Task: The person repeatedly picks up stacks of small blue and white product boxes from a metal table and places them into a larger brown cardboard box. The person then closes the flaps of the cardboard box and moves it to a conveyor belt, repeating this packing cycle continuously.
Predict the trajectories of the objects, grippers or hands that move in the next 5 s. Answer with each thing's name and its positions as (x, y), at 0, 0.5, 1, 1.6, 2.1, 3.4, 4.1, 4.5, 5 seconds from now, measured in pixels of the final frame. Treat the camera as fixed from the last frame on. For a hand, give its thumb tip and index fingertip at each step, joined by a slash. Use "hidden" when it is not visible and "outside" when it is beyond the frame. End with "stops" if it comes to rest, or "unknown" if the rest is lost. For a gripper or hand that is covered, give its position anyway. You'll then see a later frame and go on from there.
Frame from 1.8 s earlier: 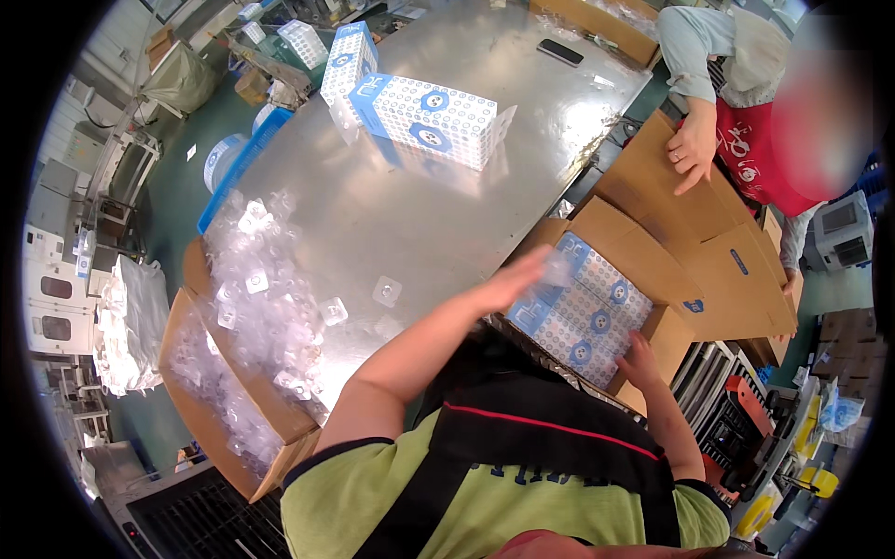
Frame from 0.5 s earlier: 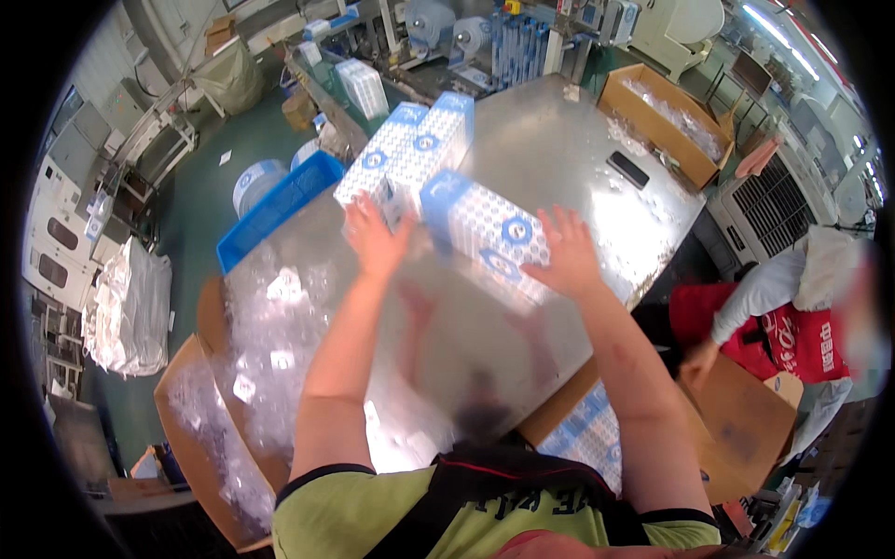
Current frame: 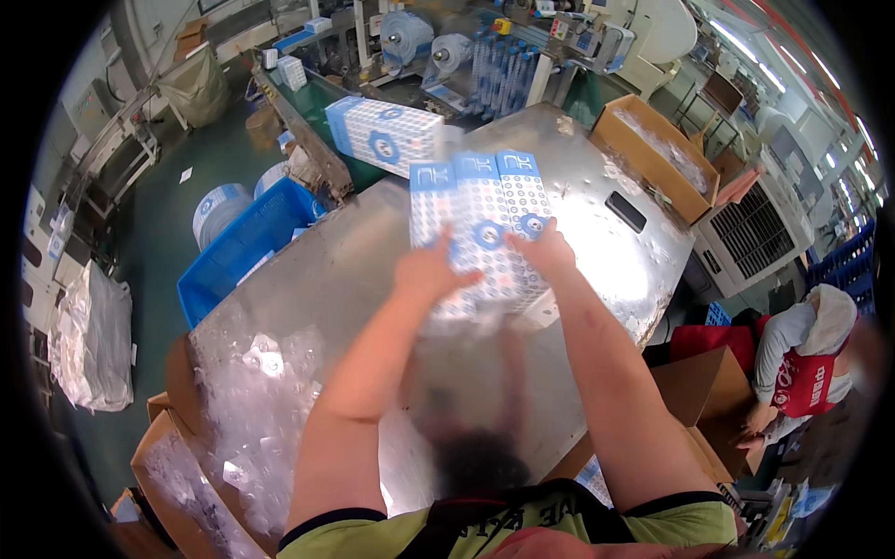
stack of three blue and white product boxes: (480, 231) (492, 416) (596, 428) (603, 482) (655, 503) (609, 484) (602, 483) (597, 482) (640, 515)
brown cardboard box: (590, 472) (590, 472) (590, 472) (590, 472) (590, 472) (590, 472) (590, 472) (590, 472) (649, 516)
left hand: (478, 280)/(442, 221) (507, 489)/(521, 463) (504, 352)/(525, 349) (542, 413)/(549, 419) (631, 397)/(633, 384) (565, 490)/(600, 438) (560, 484)/(585, 439) (564, 455)/(576, 419) (610, 435)/(602, 425)
right hand: (509, 240)/(552, 221) (569, 369)/(581, 318) (689, 391)/(662, 381) (674, 482)/(677, 466) (675, 481)/(685, 466) (605, 528)/(644, 486) (605, 535)/(630, 497) (593, 514)/(628, 478) (663, 541)/(690, 528)

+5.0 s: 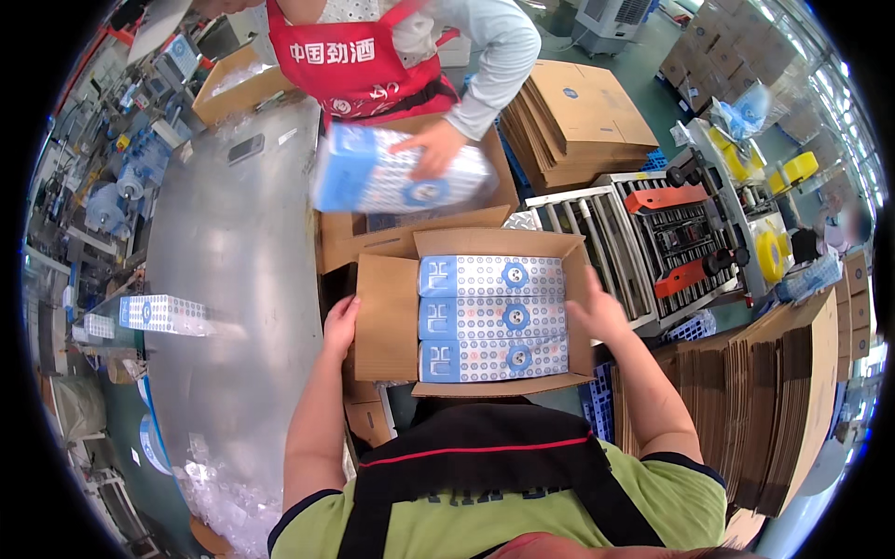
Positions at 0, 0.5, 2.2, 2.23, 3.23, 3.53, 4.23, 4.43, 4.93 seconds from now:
stack of three blue and white product boxes: (492, 317) (497, 290) hidden hidden hidden hidden hidden hidden hidden
brown cardboard box: (487, 316) (487, 310) (723, 228) (723, 228) hidden hidden hidden hidden hidden
brown cardboard box: hidden hidden (823, 370) (823, 370) (597, 337) (554, 425) (583, 352) (610, 377) (509, 353)
left hand: (363, 297)/(365, 293) (456, 325)/(415, 287) (474, 330)/(463, 328) (472, 329)/(462, 327) (396, 348)/(367, 327) (407, 373)/(399, 349) (534, 399)/(525, 384) (495, 336)/(483, 288) (354, 327)/(351, 326)
right hand: (571, 306)/(592, 266) (536, 252)/(547, 224) (746, 324)/(748, 312) (764, 330)/(772, 321) (701, 303)/(720, 285) (563, 318)/(568, 281) (540, 325)/(514, 309) (539, 244)/(532, 217) (559, 289)/(563, 284)

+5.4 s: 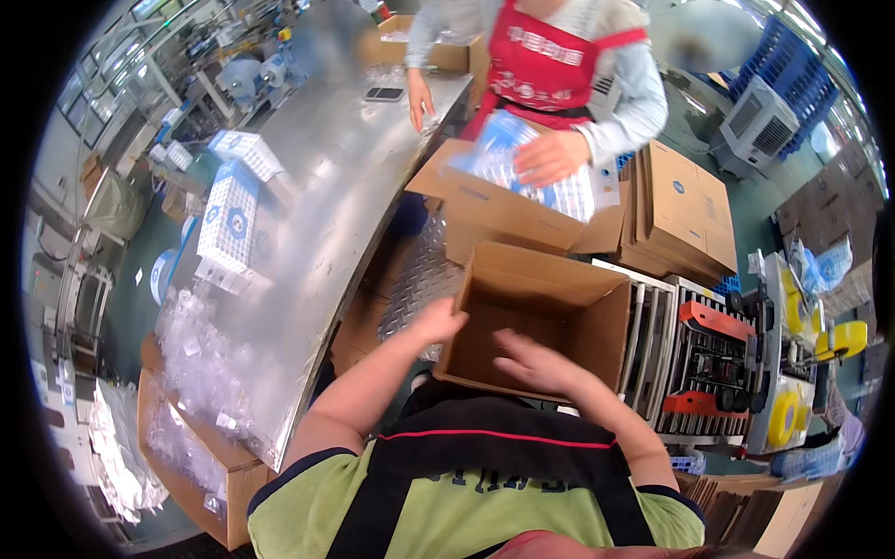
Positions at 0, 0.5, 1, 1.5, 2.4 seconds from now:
brown cardboard box: (534, 321) (461, 299) (375, 267) (194, 175) (194, 175)
stack of three blue and white product boxes: (235, 203) (235, 203) (228, 183) (248, 182) (298, 230)
left hand: (474, 316)/(465, 300) (415, 303)/(412, 305) (240, 239)/(219, 217) (242, 199)/(228, 188) (237, 225)/(257, 225)
right hand: (513, 359)/(518, 333) (548, 346)/(574, 331) (453, 301)/(480, 293) (293, 188)/(294, 167) (382, 166)/(383, 164)

